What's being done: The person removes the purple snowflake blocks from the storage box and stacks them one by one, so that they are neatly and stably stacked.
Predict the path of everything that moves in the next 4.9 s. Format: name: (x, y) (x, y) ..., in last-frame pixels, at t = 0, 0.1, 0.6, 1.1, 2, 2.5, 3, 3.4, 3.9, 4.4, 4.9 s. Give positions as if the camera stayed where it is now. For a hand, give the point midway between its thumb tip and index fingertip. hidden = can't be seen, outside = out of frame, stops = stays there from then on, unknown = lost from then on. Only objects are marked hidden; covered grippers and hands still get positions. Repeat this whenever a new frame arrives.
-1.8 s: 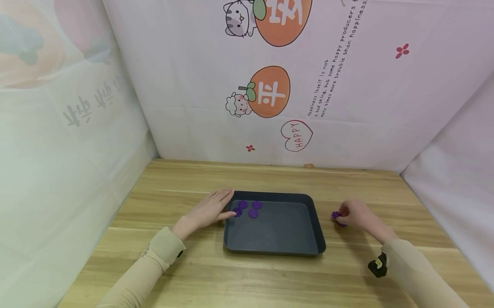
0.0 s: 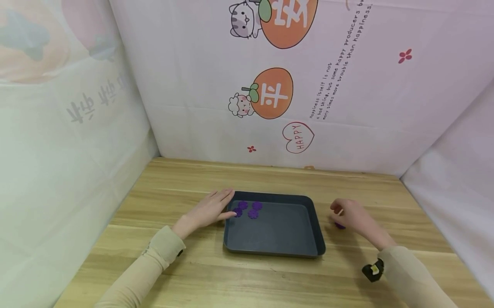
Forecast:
right hand: (335, 214) (332, 213) (317, 210) (300, 207) (278, 209) (269, 213) (264, 215) (260, 215) (260, 217) (262, 217) (265, 219)

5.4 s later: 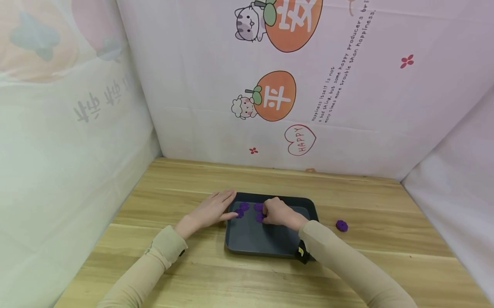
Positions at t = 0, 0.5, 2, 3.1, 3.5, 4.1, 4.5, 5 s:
purple snowflake block: (260, 218) (261, 218) (273, 218) (307, 213) (316, 211) (330, 215) (337, 217) (342, 220)
right hand: (269, 220) (270, 218) (281, 219) (315, 217) (324, 215) (339, 218) (345, 221) (351, 224)

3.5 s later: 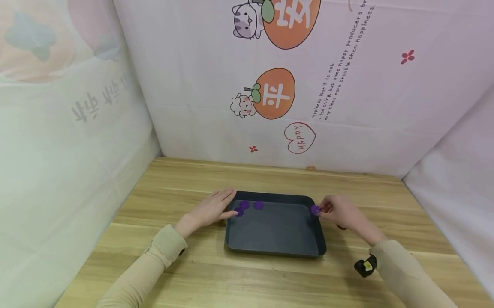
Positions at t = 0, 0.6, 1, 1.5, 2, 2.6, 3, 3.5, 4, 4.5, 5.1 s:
purple snowflake block: (316, 210) (330, 213) (337, 215) (342, 219) stops
right hand: (324, 213) (339, 216) (346, 219) (351, 223) (352, 223) (352, 224) (347, 218) (328, 208) (307, 204) (291, 203) (276, 206)

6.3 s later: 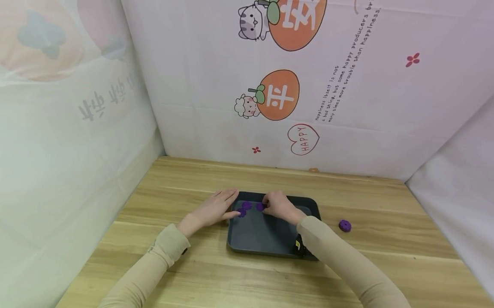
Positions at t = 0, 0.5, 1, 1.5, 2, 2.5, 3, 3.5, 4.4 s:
purple snowflake block: (261, 206) (260, 208) (260, 208) (261, 208) (265, 211) (276, 213) (286, 214) (301, 209) (329, 210)
right hand: (268, 208) (268, 210) (268, 209) (269, 210) (273, 211) (284, 213) (294, 215) (310, 211) (337, 214)

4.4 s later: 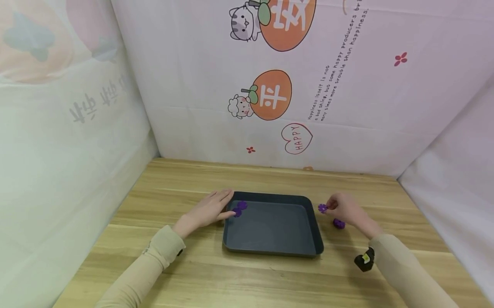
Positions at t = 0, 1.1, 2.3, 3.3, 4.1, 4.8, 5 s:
purple snowflake block: (323, 208) (338, 219) stops
right hand: (331, 212) (348, 223) (347, 220) (307, 208) (275, 206) (256, 207) (253, 206)

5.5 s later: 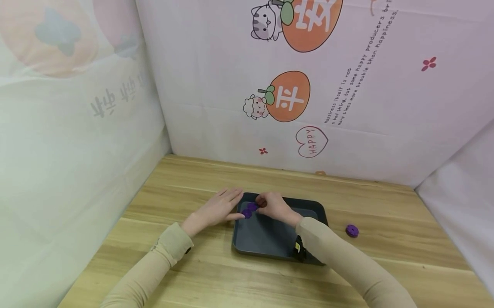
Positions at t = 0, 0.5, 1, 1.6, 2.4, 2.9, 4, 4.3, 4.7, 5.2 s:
purple snowflake block: (252, 207) (254, 207) (255, 208) (256, 209) (255, 211) (258, 212) (283, 210) (291, 211) (306, 211) (320, 210)
right hand: (261, 207) (258, 207) (260, 210) (262, 210) (262, 211) (264, 212) (289, 212) (298, 213) (313, 213) (327, 214)

